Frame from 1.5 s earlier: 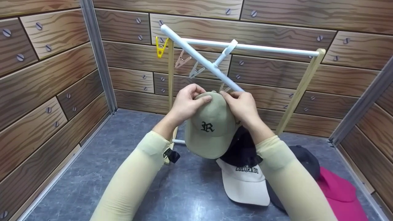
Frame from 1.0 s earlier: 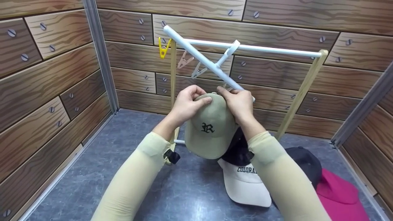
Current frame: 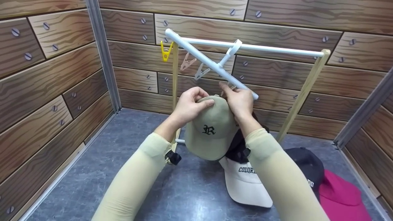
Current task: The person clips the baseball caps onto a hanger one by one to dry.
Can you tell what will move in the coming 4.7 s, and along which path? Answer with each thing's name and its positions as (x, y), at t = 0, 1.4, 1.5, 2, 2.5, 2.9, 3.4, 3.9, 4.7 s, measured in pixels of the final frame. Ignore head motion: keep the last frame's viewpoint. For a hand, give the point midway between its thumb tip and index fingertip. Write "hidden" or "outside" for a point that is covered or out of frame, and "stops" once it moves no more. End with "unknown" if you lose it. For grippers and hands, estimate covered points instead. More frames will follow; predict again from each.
olive green baseball cap: (210, 128) (209, 130) (209, 130) (212, 129) (215, 128) (215, 127) (216, 126) (218, 125) (225, 121)
left hand: (216, 104) (213, 106) (214, 106) (215, 104) (217, 101) (218, 102) (215, 101) (211, 104) (213, 116)
right hand: (227, 93) (226, 91) (226, 91) (227, 90) (226, 92) (226, 94) (227, 99) (229, 103) (236, 119)

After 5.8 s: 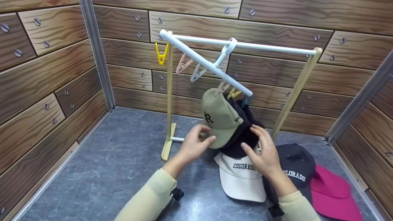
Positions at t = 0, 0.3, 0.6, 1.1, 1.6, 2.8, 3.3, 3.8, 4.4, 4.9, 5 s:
white Colorado baseball cap: (242, 176) (242, 176) (242, 176) (242, 176) (243, 175) (242, 176) (241, 179) (238, 184) (232, 188) (227, 191) (225, 192)
left hand: (218, 136) (224, 144) (228, 151) (230, 157) (231, 158) (229, 160) (227, 160) (226, 161) (225, 166) (223, 169) (223, 169)
right hand: (251, 138) (256, 142) (258, 144) (259, 146) (256, 150) (254, 154) (250, 159) (246, 162) (241, 169) (237, 172) (235, 173)

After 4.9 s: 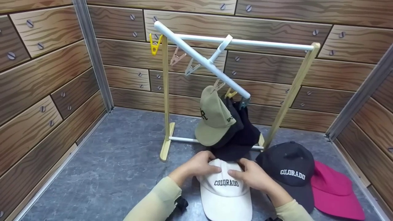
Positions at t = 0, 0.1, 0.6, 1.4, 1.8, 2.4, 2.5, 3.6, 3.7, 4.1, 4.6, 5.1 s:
white Colorado baseball cap: (226, 190) (224, 191) (219, 191) (216, 189) (218, 185) (218, 178) (218, 177) (212, 155) (212, 154) (208, 146) (203, 138) (199, 133)
left hand: (223, 167) (222, 168) (218, 170) (216, 162) (217, 157) (219, 150) (219, 149) (212, 128) (212, 127) (208, 119) (203, 111) (198, 106)
right hand: (236, 170) (235, 171) (229, 171) (231, 165) (233, 159) (235, 154) (235, 153) (228, 133) (228, 132) (224, 124) (219, 117) (215, 113)

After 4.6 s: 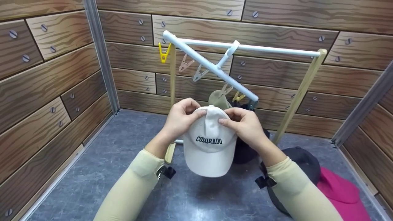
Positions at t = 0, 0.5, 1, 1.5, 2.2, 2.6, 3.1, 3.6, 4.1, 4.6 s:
white Colorado baseball cap: (209, 142) (205, 136) (202, 133) (200, 128) (196, 125) stops
left hand: (209, 115) (205, 110) (201, 106) (200, 101) (196, 98) (194, 97) (194, 99) stops
right hand: (225, 121) (221, 116) (218, 113) (216, 109) (212, 106) (209, 99) (206, 85) (201, 81) (201, 77) (206, 79)

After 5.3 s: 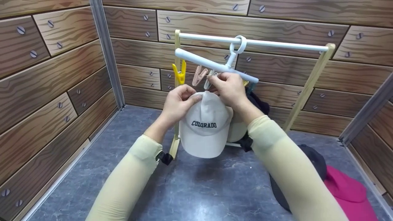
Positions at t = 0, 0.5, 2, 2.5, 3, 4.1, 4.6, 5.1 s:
white Colorado baseball cap: (204, 125) (208, 127) (208, 125) (210, 125) (211, 124) (215, 125) (216, 122) (215, 121)
pale blue hanger with clips: (220, 68) (223, 69) stops
left hand: (205, 100) (209, 101) (205, 98) (207, 97) (208, 99) (211, 103) (205, 106) (203, 112)
right hand: (215, 85) (221, 87) (224, 90) (224, 91) (223, 90) (226, 94) (228, 101) (237, 108)

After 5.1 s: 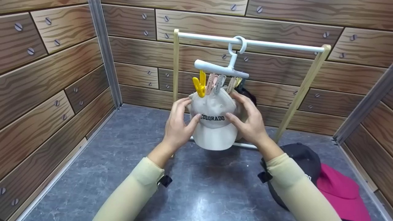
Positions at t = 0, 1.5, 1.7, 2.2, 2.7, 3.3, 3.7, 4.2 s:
left hand: (202, 111) (229, 142) (234, 146) (246, 153) (252, 154) (257, 157) (262, 160) (268, 163)
right hand: (235, 107) (254, 135) (258, 138) (267, 142) (274, 146) (282, 150) (289, 152) (302, 152)

